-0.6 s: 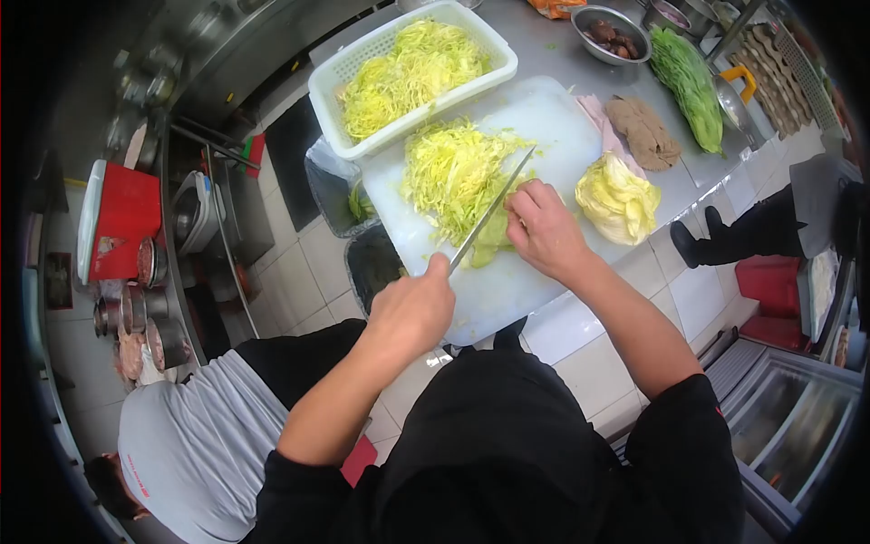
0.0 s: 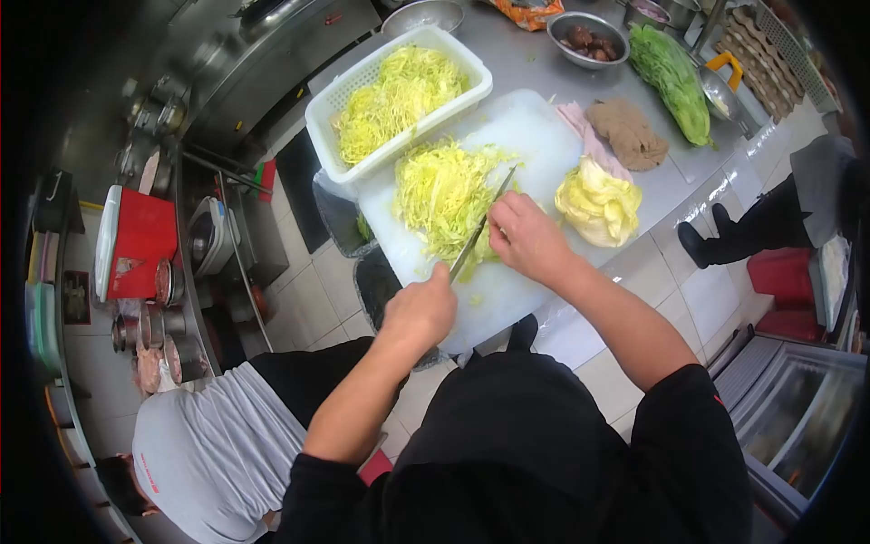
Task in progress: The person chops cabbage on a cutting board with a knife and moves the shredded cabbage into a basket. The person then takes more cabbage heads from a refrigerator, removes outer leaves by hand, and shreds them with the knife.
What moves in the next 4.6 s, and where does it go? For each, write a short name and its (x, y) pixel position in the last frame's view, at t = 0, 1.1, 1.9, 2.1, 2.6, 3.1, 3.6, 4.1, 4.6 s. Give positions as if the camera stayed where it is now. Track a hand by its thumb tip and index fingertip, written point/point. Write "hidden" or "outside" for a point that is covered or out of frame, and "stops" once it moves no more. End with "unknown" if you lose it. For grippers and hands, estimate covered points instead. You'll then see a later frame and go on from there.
steel chef's knife: (480, 228) (470, 224) (471, 246) (476, 244) (489, 232) (491, 241) (495, 243) (479, 255) (472, 247)
pale green cabbage wedge: (487, 241) (491, 244) (493, 250) (496, 250) (499, 245) (502, 245) (504, 247) (510, 243) (489, 254)
left hand: (441, 298)/(436, 287) (442, 283)/(432, 279) (437, 317)/(426, 297) (442, 311)/(429, 292) (447, 310)/(440, 296) (448, 311)/(443, 301) (452, 316)/(449, 305) (443, 318)/(438, 309) (439, 324)/(430, 314)
right hand: (497, 229)/(497, 222) (504, 236)/(497, 223) (497, 239)/(499, 228) (500, 242)/(502, 231) (506, 240)/(506, 229) (508, 240)/(508, 232) (511, 238)/(512, 234) (514, 251)/(512, 231) (502, 255)/(498, 244)

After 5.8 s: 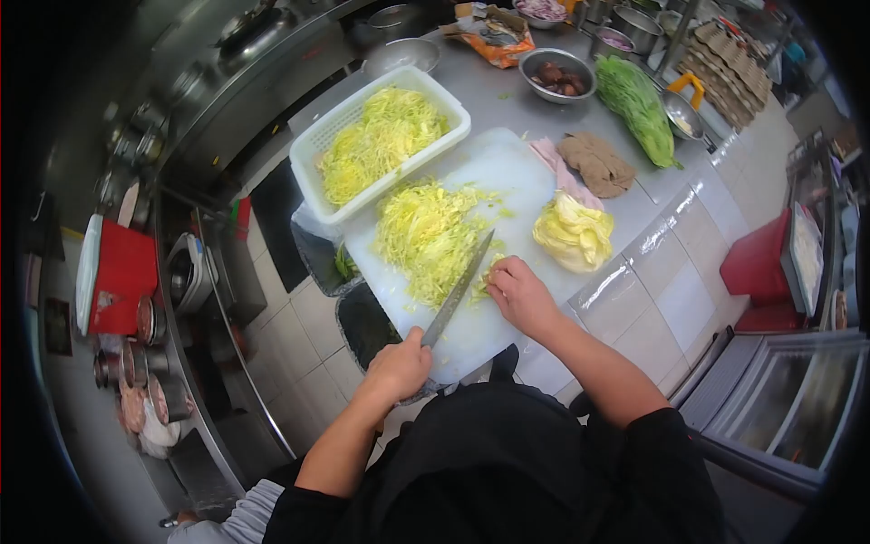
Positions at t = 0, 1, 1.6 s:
steel chef's knife: (457, 292) (468, 294) (477, 302)

